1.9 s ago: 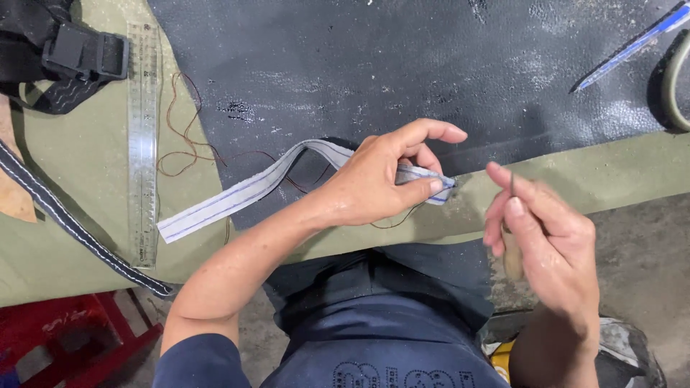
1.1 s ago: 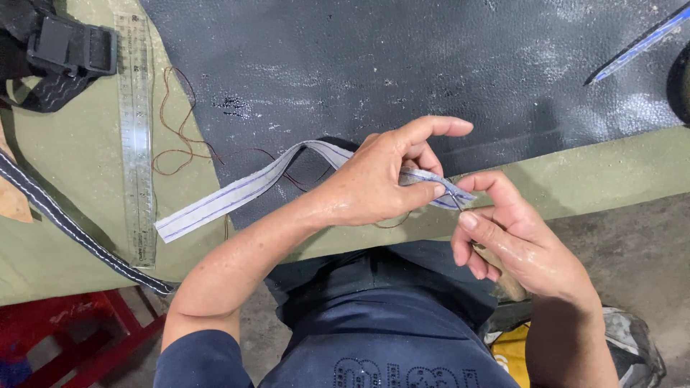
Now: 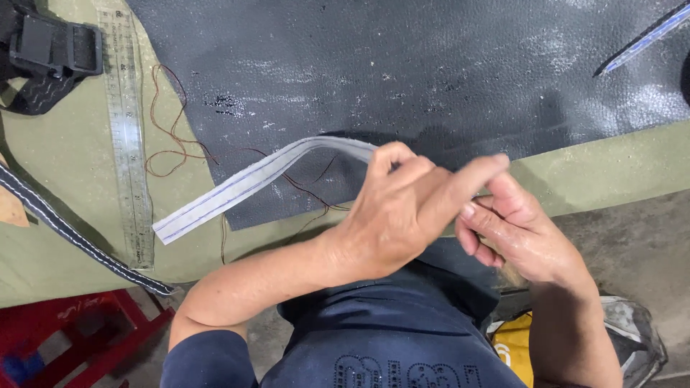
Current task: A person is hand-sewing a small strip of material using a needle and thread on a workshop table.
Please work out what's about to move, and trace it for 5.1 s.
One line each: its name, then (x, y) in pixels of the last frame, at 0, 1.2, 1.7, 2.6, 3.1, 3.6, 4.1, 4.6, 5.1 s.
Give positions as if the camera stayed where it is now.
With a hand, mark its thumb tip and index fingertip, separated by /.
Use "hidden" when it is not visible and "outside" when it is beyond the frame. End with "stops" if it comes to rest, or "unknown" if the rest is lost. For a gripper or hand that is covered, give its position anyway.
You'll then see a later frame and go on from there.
white and black leather strip with blue lines: (318, 142) (315, 145) (303, 151) (302, 164) (306, 166) (309, 155) (316, 148) (313, 150) (319, 145)
wooden-handled sewing awl: (498, 259) (467, 268) (448, 245) (469, 267) (471, 253) (473, 239) (475, 226) (483, 225) (480, 214)
long reddish-brown thread: (210, 157) (253, 160) (240, 157) (212, 172) (246, 172) (290, 193) stops
left hand: (445, 184)/(491, 156) (425, 216)/(443, 206) (419, 242)/(421, 255) (429, 226)/(466, 220) (463, 298)/(467, 238) (475, 254)/(493, 258) (456, 212)/(450, 200) (446, 197)/(454, 178) (457, 204)/(462, 185)
right hand: (464, 210)/(451, 192) (445, 219)/(447, 210) (460, 234)/(467, 238) (487, 243)/(489, 253) (478, 245)/(492, 243) (482, 236)/(482, 243) (470, 228)/(477, 208) (471, 222)/(482, 207) (465, 217)/(476, 200)

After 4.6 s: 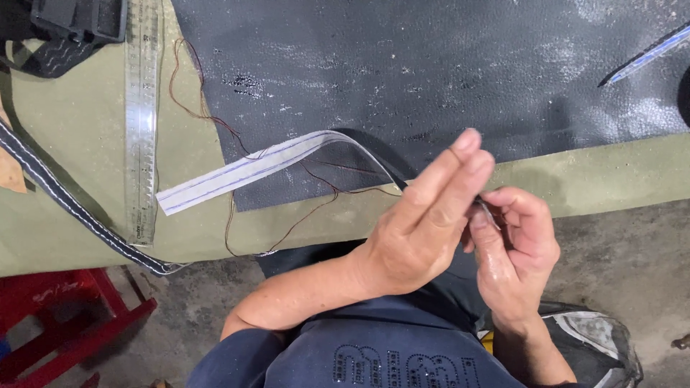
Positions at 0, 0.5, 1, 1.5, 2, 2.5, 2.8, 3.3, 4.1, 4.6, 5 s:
white and black leather strip with blue lines: (329, 136) (336, 130) (337, 133) (340, 129) (332, 141) (337, 142) (344, 134) (347, 141) (373, 155) stops
wooden-handled sewing awl: (489, 218) (488, 207) (491, 220) (499, 235) (503, 231) (500, 251) (500, 252) (491, 258) (488, 292) (500, 291) (499, 289)
long reddish-brown thread: (308, 172) (308, 171) (308, 169) (305, 171) (308, 168) (309, 172) (310, 171) (309, 172) (331, 185) stops
left hand: (459, 185)/(474, 162) (468, 193)/(480, 169) (451, 194)/(437, 97) (442, 189)/(514, 155) (435, 197)/(478, 209) (462, 217)/(469, 178) (464, 209)/(466, 202) (464, 197)/(460, 206) (446, 186)/(434, 197) (446, 255)/(443, 236) (434, 220)/(427, 227)
right hand: (478, 215)/(489, 200) (473, 209)/(484, 193) (480, 222)/(488, 206) (483, 238)/(487, 222) (490, 235)/(496, 219) (489, 226)/(496, 210) (489, 230)/(495, 213) (479, 238)/(475, 221) (459, 262)/(441, 243) (470, 262)/(454, 243) (464, 257)/(446, 240)

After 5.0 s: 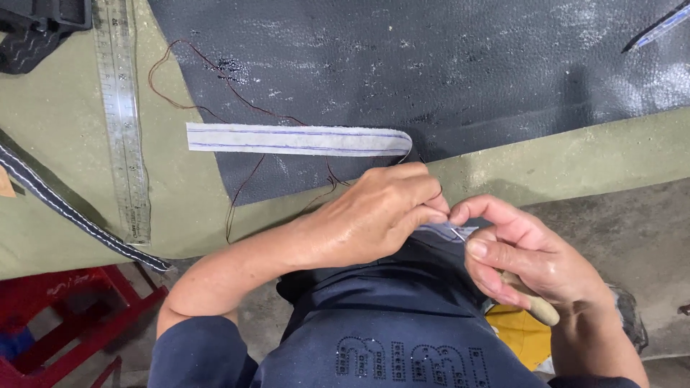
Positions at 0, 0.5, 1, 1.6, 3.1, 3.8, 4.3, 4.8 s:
white and black leather strip with blue lines: (372, 142) (342, 125) (332, 129) (332, 128) (363, 122) (361, 121) (370, 120) (374, 119)
wooden-handled sewing awl: (509, 279) (475, 204) (479, 184) (498, 177) (561, 200) (555, 206) (521, 198) (525, 193)
left hand: (440, 210)/(432, 218) (446, 123)/(435, 141) (449, 118)/(437, 135) (447, 121)/(447, 133) (488, 168)/(490, 165) (471, 161)/(472, 156) (478, 174)/(485, 179) (489, 171)/(506, 175)
right hand: (472, 247)/(452, 228) (463, 165)/(468, 144) (466, 172)/(471, 132) (489, 175)/(498, 149) (509, 172)/(520, 168) (555, 205)/(513, 173) (519, 202)/(503, 265) (526, 198)/(502, 227)

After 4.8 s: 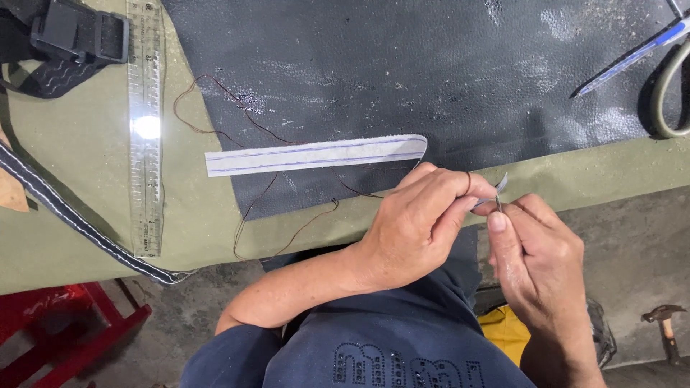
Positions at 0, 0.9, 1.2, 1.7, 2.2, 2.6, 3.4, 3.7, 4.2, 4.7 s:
white and black leather strip with blue lines: (377, 149) (378, 148) (379, 150) (380, 150) (374, 150) (333, 156) (354, 154) (342, 155) (390, 148) (388, 137)
wooden-handled sewing awl: (499, 210) (485, 218) (482, 219) (479, 218) (545, 248) (667, 289) (542, 234) (548, 241) (550, 277) (526, 288)
long reddish-brown thread: (344, 183) (345, 183) (346, 184) (346, 185) (468, 200) (415, 146) (405, 146) (388, 140) (336, 168) (427, 171)
left hand: (472, 193)/(484, 195) (461, 195)/(478, 177) (459, 195)/(477, 174) (462, 197)/(481, 179) (455, 191)/(477, 150) (407, 158)/(412, 87) (425, 177)/(426, 103) (403, 164)/(410, 96) (347, 162)/(330, 171) (455, 243)/(445, 207)
right hand: (500, 214)/(482, 238) (486, 226)/(462, 215) (485, 228)/(460, 223) (481, 228)/(474, 240) (559, 208)/(534, 249) outside/(672, 234) (512, 219)/(506, 220) (518, 226)/(515, 225) (525, 238)/(524, 240) (469, 261)/(486, 277)

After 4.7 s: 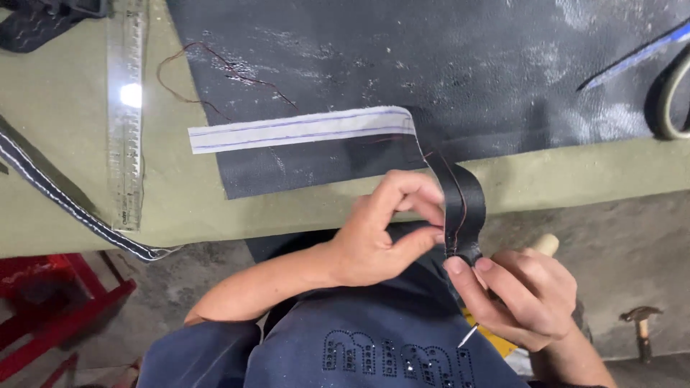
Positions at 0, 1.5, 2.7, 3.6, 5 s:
white and black leather strip with blue lines: (383, 121) (377, 131) (378, 125) (398, 119) (405, 117)
wooden-handled sewing awl: (512, 286) (574, 232) (498, 249) (497, 247) (420, 351)
long reddish-brown thread: (420, 158) (401, 192) (400, 124) (412, 115) (413, 111)
left hand: (443, 235)/(436, 198) (399, 184)/(361, 194) (445, 186)/(418, 200) (448, 215)/(445, 125) (431, 180)/(455, 163)
right hand: (457, 255)/(472, 271) (552, 202)/(553, 207) (460, 231)/(463, 234) (461, 223)/(464, 229) (468, 306)/(487, 304)

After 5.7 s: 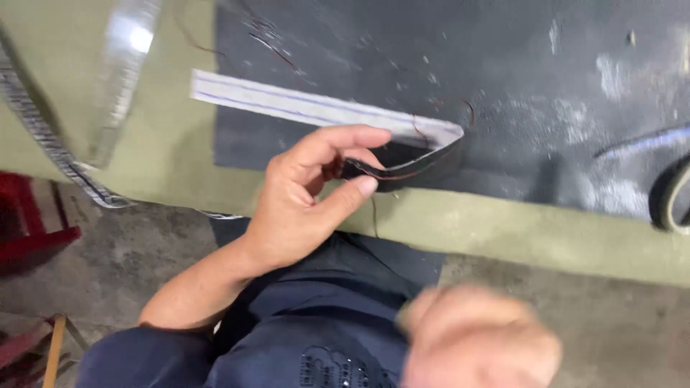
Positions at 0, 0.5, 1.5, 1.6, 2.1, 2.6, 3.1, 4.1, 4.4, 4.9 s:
white and black leather strip with blue lines: (394, 125) (350, 121) (340, 116) (342, 117) (344, 119) (346, 119) (355, 121) (325, 121) stops
wooden-handled sewing awl: (405, 319) (449, 214) (439, 196) (438, 197) (434, 197) (430, 199) (425, 201) (434, 232) (439, 216) (506, 218)
long reddish-brown thread: (420, 129) (401, 106) (381, 111) (382, 111) (390, 112) (382, 118) (387, 119) (415, 100) (419, 101) (426, 98)
left hand: (373, 178)/(380, 136) (361, 178)/(368, 99) (349, 148)/(353, 81) (360, 169)/(357, 83) (355, 165)/(356, 94) (294, 122)/(303, 95) (353, 176)/(330, 105) (396, 181)/(388, 128) (401, 175)/(396, 121) (401, 196)/(400, 128)
right hand: (472, 316)/(431, 353) (405, 193)/(405, 188) (397, 182)/(404, 181) (396, 182)/(403, 181) (396, 184)/(401, 186) (394, 182)/(397, 182) (397, 175)/(398, 177) (408, 187)/(413, 192) (431, 180)/(422, 195) (484, 172)/(496, 161)

